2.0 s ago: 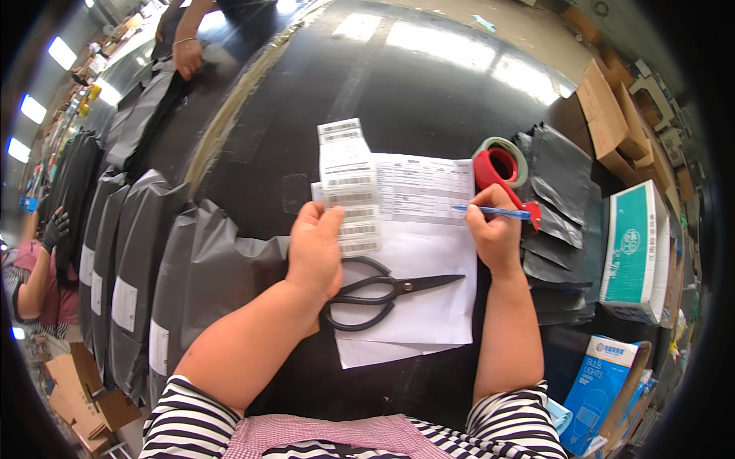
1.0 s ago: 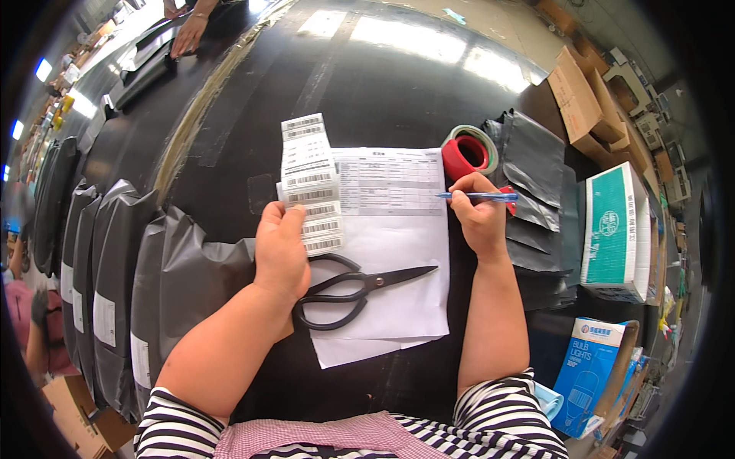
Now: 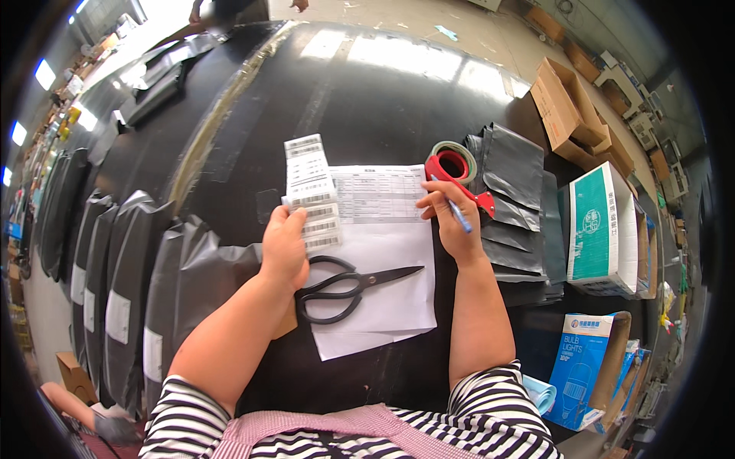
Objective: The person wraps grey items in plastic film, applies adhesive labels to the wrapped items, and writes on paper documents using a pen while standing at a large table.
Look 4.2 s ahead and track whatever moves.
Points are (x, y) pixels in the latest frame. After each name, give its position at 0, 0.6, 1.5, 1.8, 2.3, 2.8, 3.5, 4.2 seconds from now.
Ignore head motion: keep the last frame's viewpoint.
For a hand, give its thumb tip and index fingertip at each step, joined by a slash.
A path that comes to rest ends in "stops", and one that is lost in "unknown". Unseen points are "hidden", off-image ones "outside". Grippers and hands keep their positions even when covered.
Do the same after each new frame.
strip of barcode labels: (312, 193) (166, 257) (164, 254) (178, 240) (184, 376) (193, 427) outside outside
blue pen: (454, 208) (365, 270) (438, 184) (448, 200) (420, 338) (438, 359) stops
white paper documents: (373, 255) (351, 219) (363, 101) stops
black scissors: (356, 283) (345, 254) (352, 114) stops
red tape dispenser: (455, 171) (455, 171) (448, 169) (448, 177) (451, 188) stops
left hand: (300, 207)/(305, 205) (180, 307)/(182, 302) (178, 304)/(181, 300) (186, 285)/(190, 286) (202, 412)/(199, 410) (223, 451)/(225, 449) outside outside
right hand: (429, 199)/(423, 194) (343, 293)/(357, 237) (422, 185)/(440, 159) (447, 200)/(446, 177) (421, 333)/(413, 312) outside/(264, 455) outside outside

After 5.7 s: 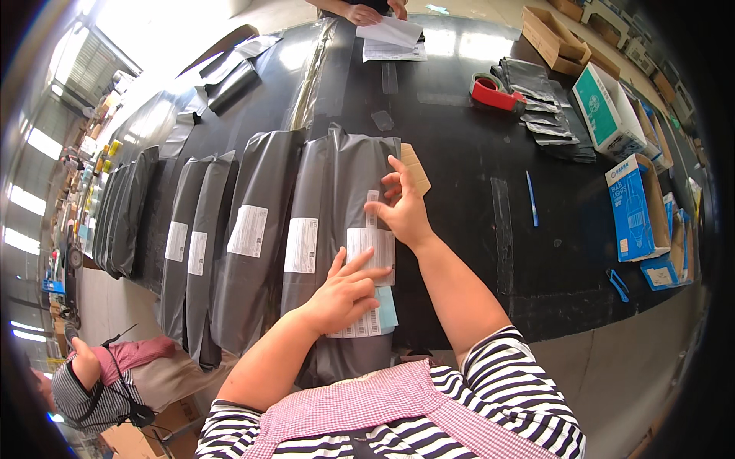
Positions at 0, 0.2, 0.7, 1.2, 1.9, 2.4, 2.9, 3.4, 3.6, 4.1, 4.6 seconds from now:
strip of barcode labels: (365, 317) (367, 316) (352, 304) (331, 324) (298, 310) (300, 294) (329, 304) (336, 302) (338, 304) (258, 287) (240, 274)
small barcode sticker: hidden hidden hidden hidden (292, 313) (300, 198) (307, 195) (303, 199) stops
left hand: (373, 303)/(363, 302) (373, 301)/(365, 299) (354, 283)/(344, 288) (329, 314)/(332, 290) (297, 300)/(289, 298) (308, 283)/(305, 268) (340, 291)/(332, 286) (344, 292)/(341, 282) (349, 292)/(343, 283) (262, 272)/(260, 265) (237, 263)/(237, 260)
right hand: (368, 202)/(387, 166) (376, 178)/(394, 160) (357, 311)/(364, 288) (343, 316)/(344, 297) (310, 307)/(320, 302) (308, 200)/(318, 179) (315, 196)/(327, 174) (316, 198)/(325, 164) (329, 168)/(345, 146) (262, 290)/(270, 276) (249, 268)/(252, 266)

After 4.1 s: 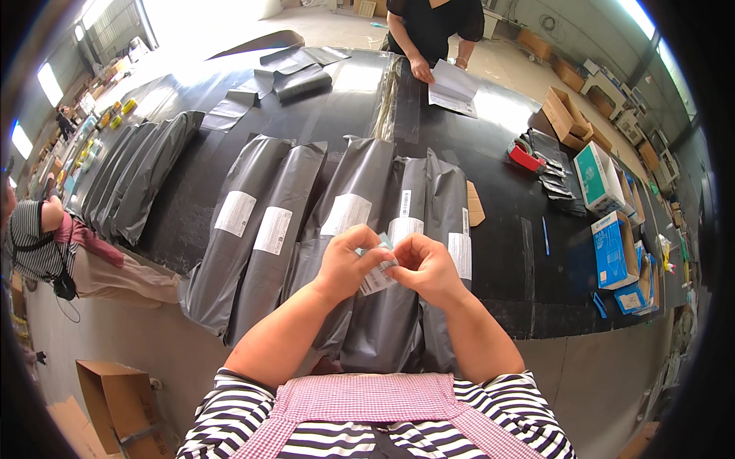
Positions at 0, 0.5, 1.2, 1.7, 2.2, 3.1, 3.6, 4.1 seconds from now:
strip of barcode labels: (377, 270) (347, 257) (344, 269) (343, 271) (346, 269) (297, 257) (282, 278) (290, 285)
small barcode sticker: hidden (365, 246) (364, 182) (361, 185) (364, 185) (357, 182) stops
small barcode sticker: hidden hidden hidden hidden hidden (310, 241) (283, 188) (285, 195)
left hand: (385, 256)/(378, 250) (351, 245)/(342, 244) (355, 262)/(344, 255) (353, 262)/(350, 253) (354, 258)/(352, 250) (296, 245)/(294, 240) (287, 268)/(292, 254) (299, 276)/(293, 265)
right hand: (388, 271)/(394, 259) (363, 252)/(369, 250) (362, 188)/(364, 184) (356, 192)/(369, 173) (356, 193)/(383, 167) (316, 249)/(318, 242) (286, 194)/(291, 191) (290, 203)/(297, 196)

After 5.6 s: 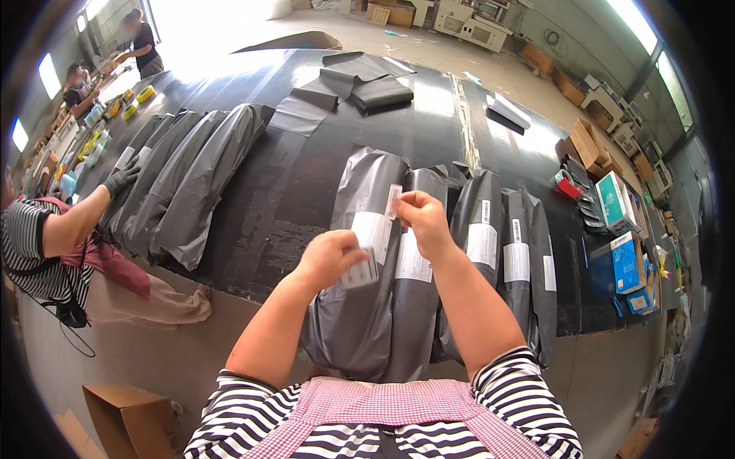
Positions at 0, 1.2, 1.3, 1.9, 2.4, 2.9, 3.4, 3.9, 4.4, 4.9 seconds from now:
strip of barcode labels: (358, 269) (364, 288) (364, 287) (429, 271) (524, 303) (559, 301) (558, 302) (559, 270) (555, 245) (559, 243)
red tape dispenser: (567, 185) (567, 185) (567, 185) (567, 185) (567, 185) (567, 185) (567, 185) (567, 185) (565, 188) (562, 223)
small barcode sticker: (393, 202) (376, 203) (376, 202) (383, 199) stops
left hand: (370, 256)/(358, 251) (374, 277)/(362, 275) (373, 275)/(362, 274) (418, 247)/(408, 259) (521, 298)/(522, 287) (559, 293)/(554, 287) (553, 300)/(552, 289) (556, 267)/(551, 258) (551, 249)/(547, 236) (550, 243)/(547, 232)
right hand: (394, 201)/(396, 203) (377, 185)/(401, 178) (378, 182)/(401, 178) (415, 298)/(418, 278) (520, 308)/(519, 306) (560, 301)/(557, 305) (560, 304)/(557, 302) (573, 225)/(573, 219) (562, 190)/(559, 188) (562, 234)/(557, 229)

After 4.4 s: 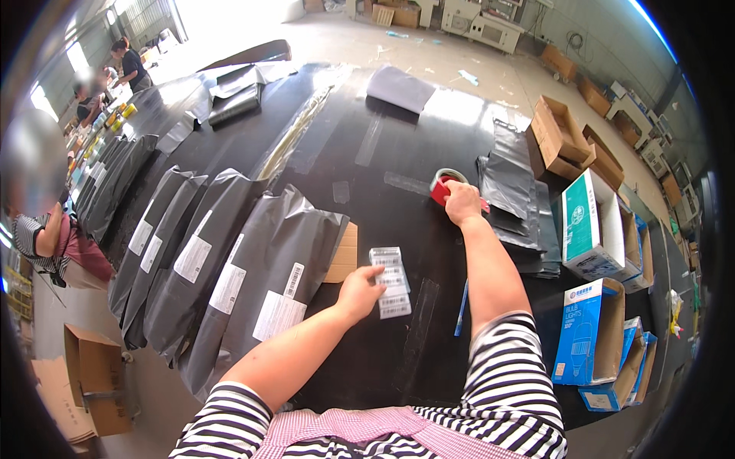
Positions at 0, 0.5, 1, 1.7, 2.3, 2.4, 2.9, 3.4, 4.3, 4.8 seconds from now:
red tape dispenser: (454, 190) (409, 247) stops
left hand: (384, 286)/(384, 265) (384, 276)/(373, 259) outside unknown
right hand: (447, 194)/(445, 190) (411, 266)/(400, 257) (315, 315)/(311, 290) (244, 257)/(263, 223) (192, 262)/(208, 231) (163, 263)/(173, 231) (144, 235)/(152, 203) (142, 263)/(148, 240) (158, 300)/(165, 292) (163, 254)/(163, 247)

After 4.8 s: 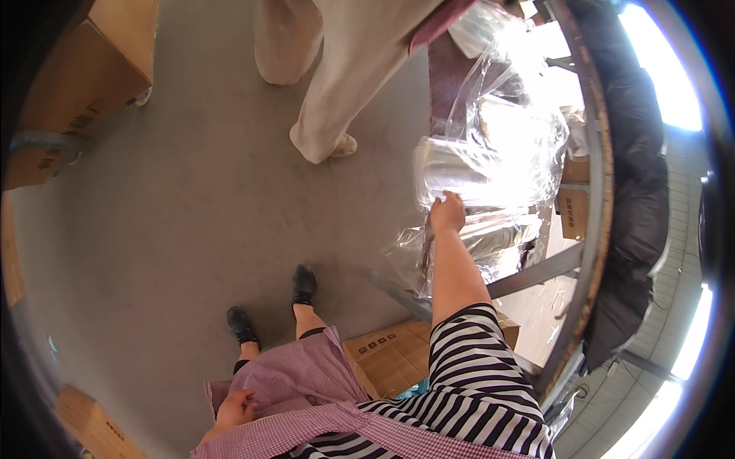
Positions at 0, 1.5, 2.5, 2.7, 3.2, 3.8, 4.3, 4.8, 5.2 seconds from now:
clear plastic bag: (462, 174) (476, 169) hidden hidden hidden hidden outside outside outside
left hand: (254, 406)/(250, 394) (254, 373)/(252, 360) (399, 274)/(393, 235) (368, 326)/(363, 314) unknown
right hand: (435, 200)/(445, 193) (506, 184)/(503, 189) (583, 403)/(593, 424) unknown

